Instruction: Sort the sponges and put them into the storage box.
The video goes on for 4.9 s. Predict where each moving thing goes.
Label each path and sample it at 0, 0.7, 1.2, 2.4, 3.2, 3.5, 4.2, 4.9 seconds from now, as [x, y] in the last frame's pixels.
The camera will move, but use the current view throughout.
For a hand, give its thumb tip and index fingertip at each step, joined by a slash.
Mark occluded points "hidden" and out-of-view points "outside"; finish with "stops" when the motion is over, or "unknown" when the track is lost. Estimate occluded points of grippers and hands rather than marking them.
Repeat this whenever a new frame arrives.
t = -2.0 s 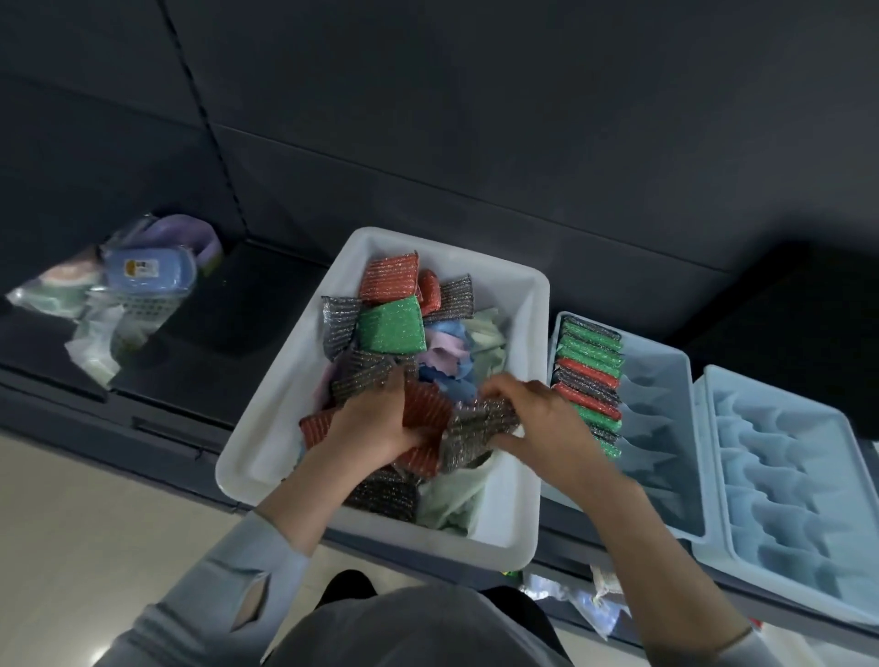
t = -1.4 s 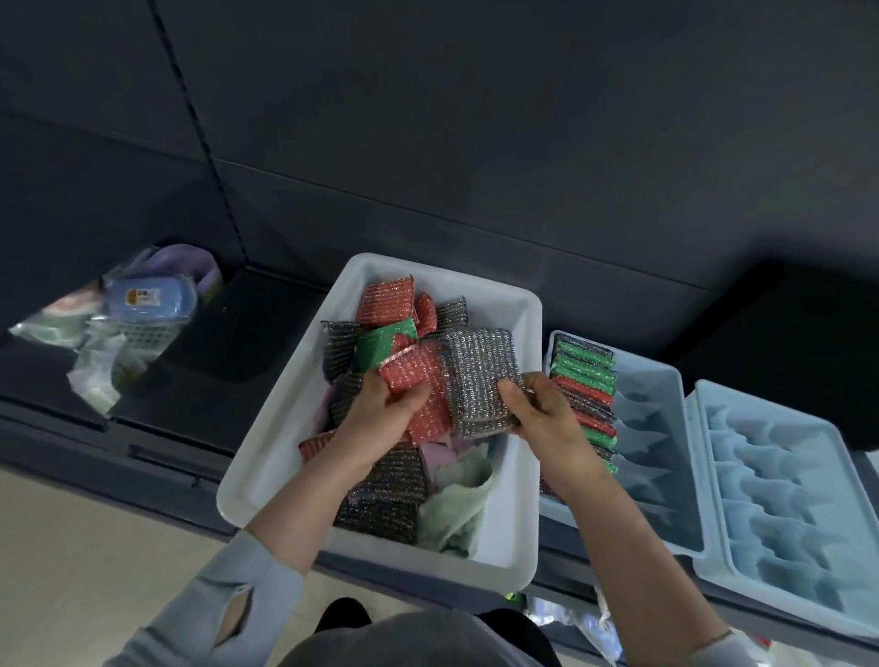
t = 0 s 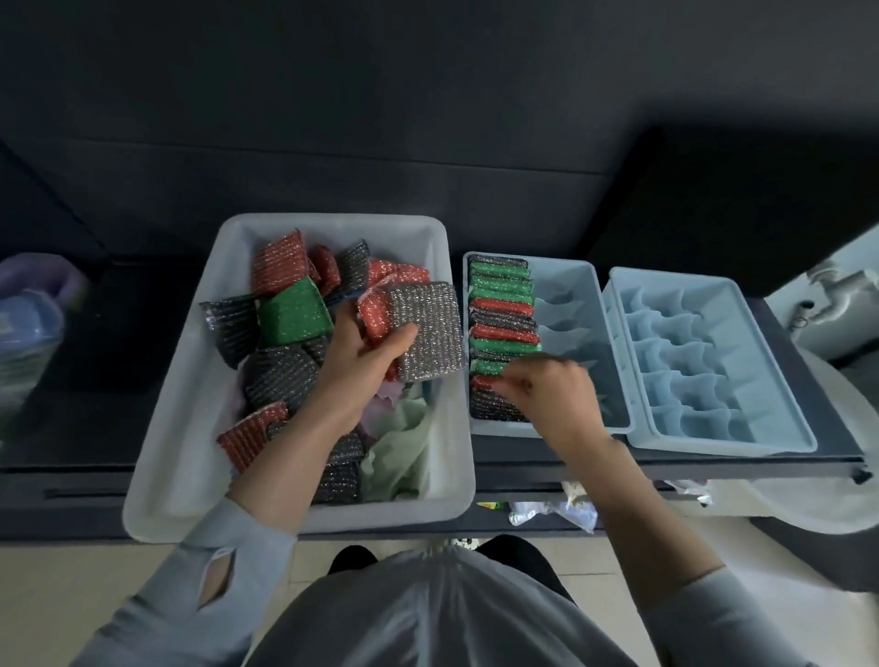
gray scouring sponge: [494, 403] [508, 416] stops
gray scouring sponge: [423, 330] [511, 363] [491, 403] [549, 278] [538, 280] [543, 267] stops
red scouring sponge: [396, 274] [388, 280] [395, 284] [464, 229] [495, 228] [525, 243] [550, 284] hidden
red scouring sponge: [375, 316] [407, 329] [412, 334] [472, 278] [498, 280] [512, 287] [490, 279] [537, 272]
left hand: [418, 325]/[389, 295] [404, 325]/[390, 305] [409, 327]/[399, 312] [465, 270]/[447, 266] [489, 273]/[475, 261] [502, 275]/[485, 263] [482, 272]/[468, 265] [506, 284]/[498, 268]
right hand: [495, 381]/[510, 387] [527, 366]/[534, 363] [500, 399]/[494, 392] [575, 273]/[566, 266] [573, 305]/[561, 265] [536, 264]/[522, 278] [575, 285]/[563, 277] [553, 274]/[553, 272]

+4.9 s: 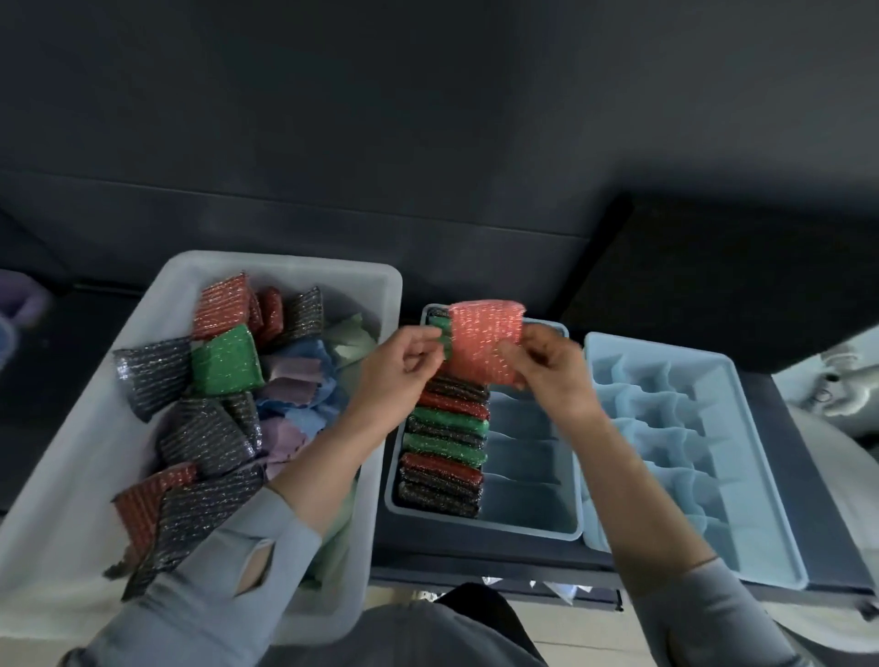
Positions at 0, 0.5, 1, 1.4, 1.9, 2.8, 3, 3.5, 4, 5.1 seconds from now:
red scouring sponge: [485, 341] [517, 349] [492, 349] [489, 340] stops
gray scouring sponge: [302, 312] [302, 312] [302, 312] [302, 312] [302, 312] [317, 334] [313, 321] [411, 313] [527, 332] [474, 371]
red scouring sponge: [269, 314] [269, 314] [269, 314] [269, 314] [269, 314] [269, 314] [269, 314] [313, 344] [351, 370] [434, 331]
red scouring sponge: [222, 307] [222, 307] [222, 307] [222, 307] [222, 307] [264, 338] [260, 334] [301, 321] [353, 333] [375, 314]
gray scouring sponge: hidden hidden hidden hidden hidden hidden hidden [304, 357] [333, 392] [415, 365]
left hand: [444, 355]/[441, 333] [488, 411]/[483, 348] [473, 407]/[462, 349] [470, 399]/[462, 349] [220, 364]/[206, 323] [255, 360]/[259, 311] [261, 356]/[257, 294] [303, 331]/[286, 294] [361, 357]/[339, 336] [393, 315]/[388, 301]
right hand: [502, 345]/[502, 344] [540, 357]/[532, 344] [528, 380]/[517, 366] [511, 366]/[498, 342] [344, 316]/[337, 287] [335, 347]/[305, 333] [314, 347]/[321, 339] [425, 331]/[423, 317] [555, 351]/[553, 331] [439, 327]/[429, 315]

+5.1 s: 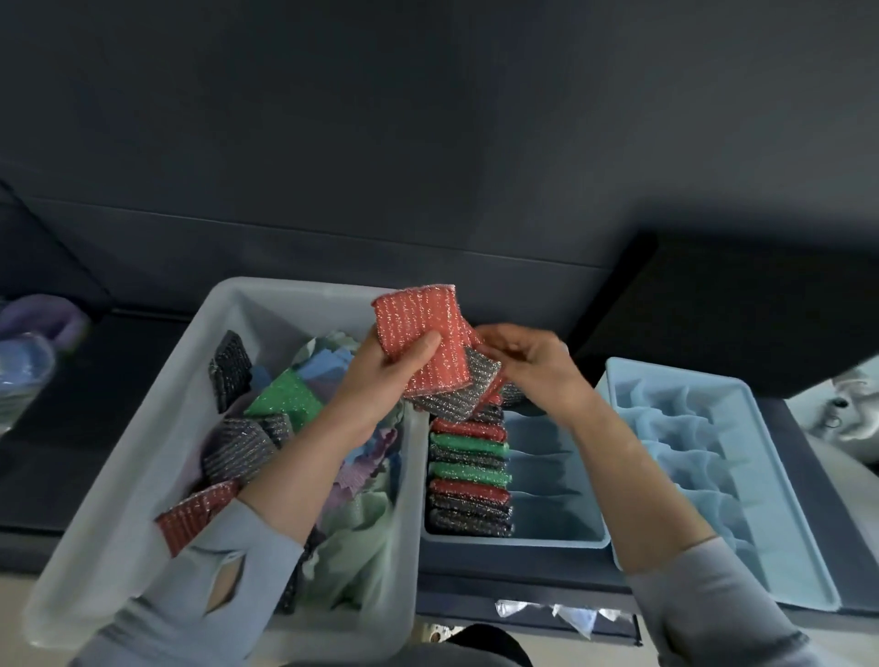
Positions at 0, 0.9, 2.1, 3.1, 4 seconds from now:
red scouring sponge: [474, 355] [515, 388] [530, 381] stops
red scouring sponge: [422, 338] [409, 350] [434, 352] [420, 354] [420, 359]
red scouring sponge: hidden hidden [529, 352] [512, 388] [525, 388]
gray scouring sponge: [460, 386] [444, 396] [452, 403] [444, 399] [453, 401]
left hand: [441, 339]/[433, 326] [418, 363]/[393, 333] [435, 360]/[413, 346] [417, 363]/[405, 350] [415, 371]/[406, 361]
right hand: [478, 351]/[467, 340] [553, 410]/[531, 377] [549, 346]/[554, 339] [537, 390]/[521, 373] [504, 364]/[500, 352]

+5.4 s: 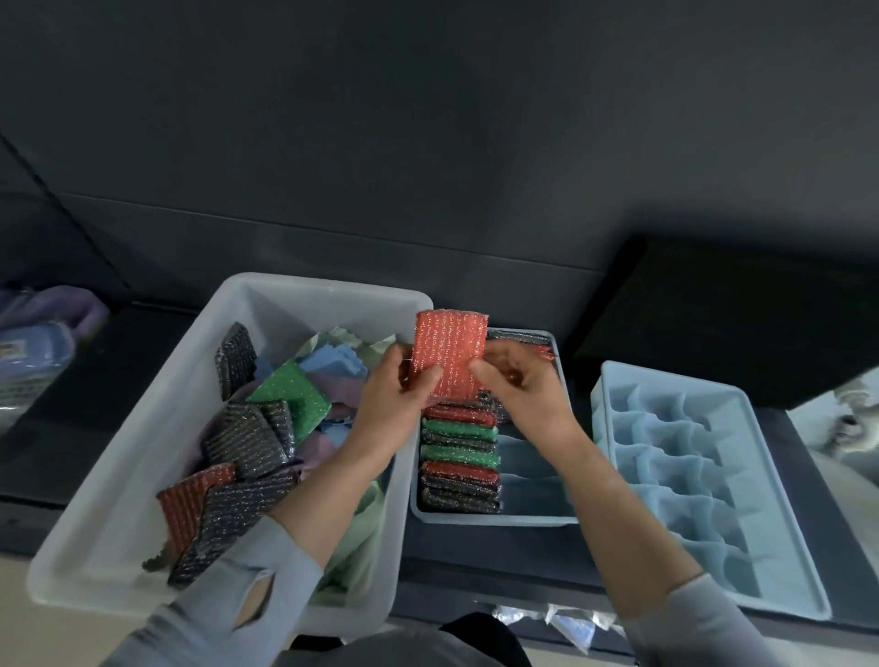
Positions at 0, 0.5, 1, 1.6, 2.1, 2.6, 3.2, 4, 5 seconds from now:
red scouring sponge: [449, 355] [530, 407] [515, 415] [524, 411] stops
green scouring sponge: [290, 397] [290, 397] [290, 397] [290, 397] [309, 376] [335, 401] [370, 385] [518, 416] [527, 426]
gray scouring sponge: [244, 439] [244, 439] [244, 439] [260, 437] [233, 418] [246, 510] [254, 413] [398, 377] [438, 364]
gray scouring sponge: [279, 422] [279, 422] [279, 422] hidden hidden hidden [228, 361] [379, 327] [530, 387]
red scouring sponge: [192, 505] [192, 505] [192, 505] [192, 505] [192, 505] [184, 556] [243, 476] [387, 430] [433, 426]
left hand: [444, 364]/[436, 351] [485, 431]/[490, 396] [456, 446]/[478, 410] [260, 444]/[246, 382] [242, 429]/[215, 400] [274, 499]/[272, 447] [266, 401]/[251, 387] [399, 374]/[377, 345] [429, 378]/[428, 356]
right hand: [473, 365]/[475, 359] [555, 411]/[551, 397] [542, 431]/[530, 418] [376, 397]/[347, 372] [328, 385]/[339, 370] [359, 408]/[368, 413] [399, 386]/[405, 381] [540, 419]/[528, 400] [537, 398]/[548, 395]

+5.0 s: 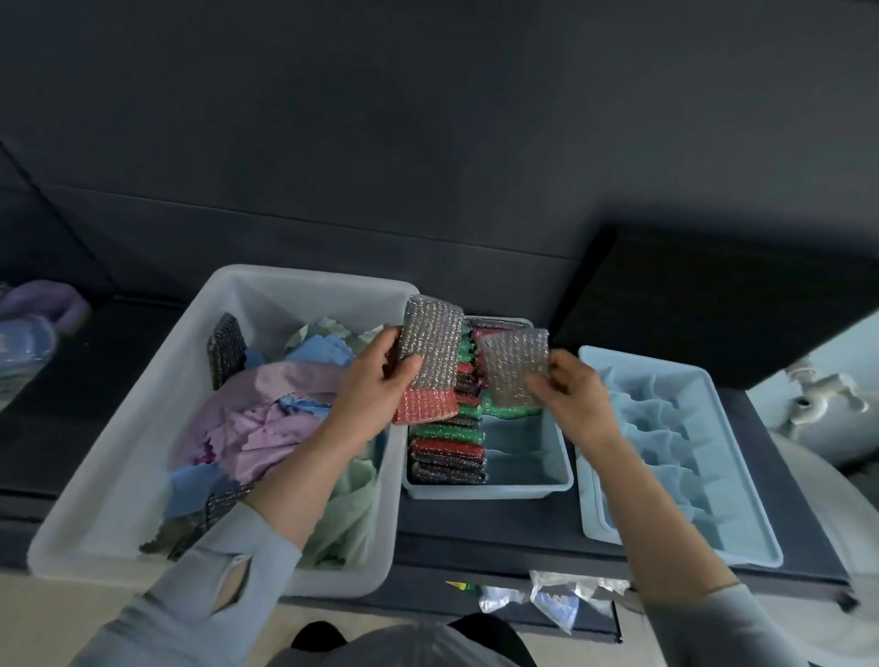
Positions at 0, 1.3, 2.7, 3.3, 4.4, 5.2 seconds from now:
gray scouring sponge: [430, 344] [519, 362] hidden [512, 418] stops
gray scouring sponge: [515, 366] [515, 415] stops
red scouring sponge: [426, 403] [437, 389] [512, 403] [500, 436] hidden [505, 435]
gray scouring sponge: [225, 349] [225, 349] [225, 349] [225, 349] [225, 349] [373, 335]
gray scouring sponge: [252, 503] [252, 503] [252, 503] [252, 503] [242, 478] [240, 369]
left hand: [421, 357]/[420, 337] [430, 389]/[435, 351] [456, 419]/[464, 380] [446, 471]/[458, 447] [242, 496]/[222, 450] [251, 381]/[227, 363]
right hand: [521, 377]/[531, 374] [524, 371]/[531, 366] [532, 407]/[540, 402] [525, 452]/[516, 440] [274, 344]/[211, 315] [384, 352]/[393, 326]

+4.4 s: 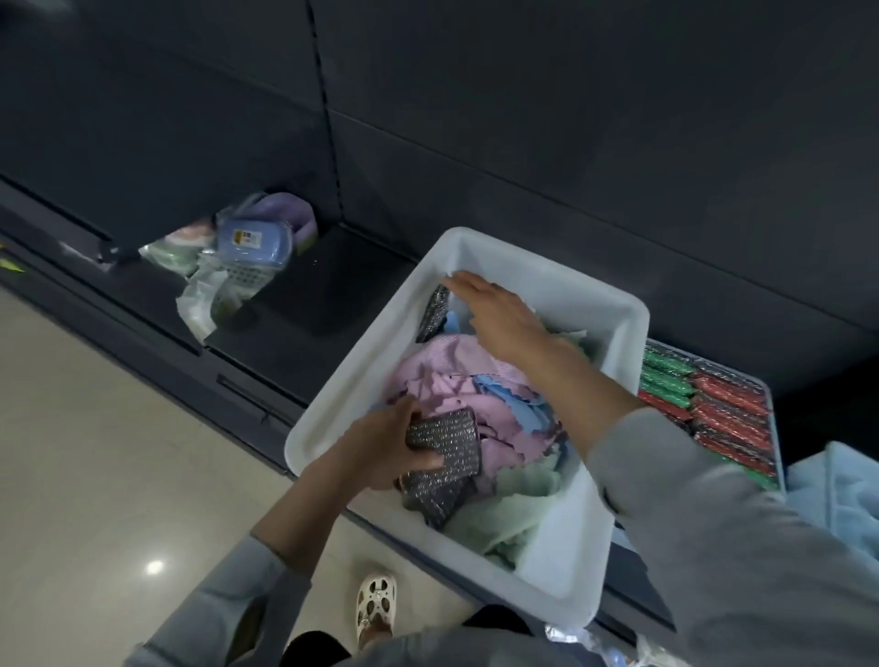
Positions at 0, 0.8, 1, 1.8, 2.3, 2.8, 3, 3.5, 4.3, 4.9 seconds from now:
gray scouring sponge: [434, 314] [627, 354] [756, 431] [713, 533] [764, 563] [764, 563] hidden hidden hidden hidden
gray scouring sponge: [444, 443] [500, 344] [590, 364] [784, 445] [855, 497] [764, 441] [762, 444] [761, 466] [763, 567] [756, 566]
gray scouring sponge: [438, 495] hidden hidden [744, 444] [831, 481] [767, 522] [768, 537] [705, 538] hidden hidden
left hand: [442, 460]/[426, 406] [496, 359]/[469, 331] [561, 366]/[545, 337] [712, 415]/[680, 385] [780, 470]/[738, 432] [690, 421]/[682, 407] [681, 419]/[684, 411] [714, 447]/[658, 407] [661, 545]/[670, 535] [641, 542]/[659, 541]
right hand: [494, 320]/[447, 274] [633, 375]/[653, 351] [766, 446]/[783, 430] [737, 554]/[739, 534] [810, 500]/[803, 497] [787, 537]/[802, 522] [782, 543]/[789, 533] [750, 548]/[726, 521] [745, 584]/[767, 582] [727, 559]/[728, 525]

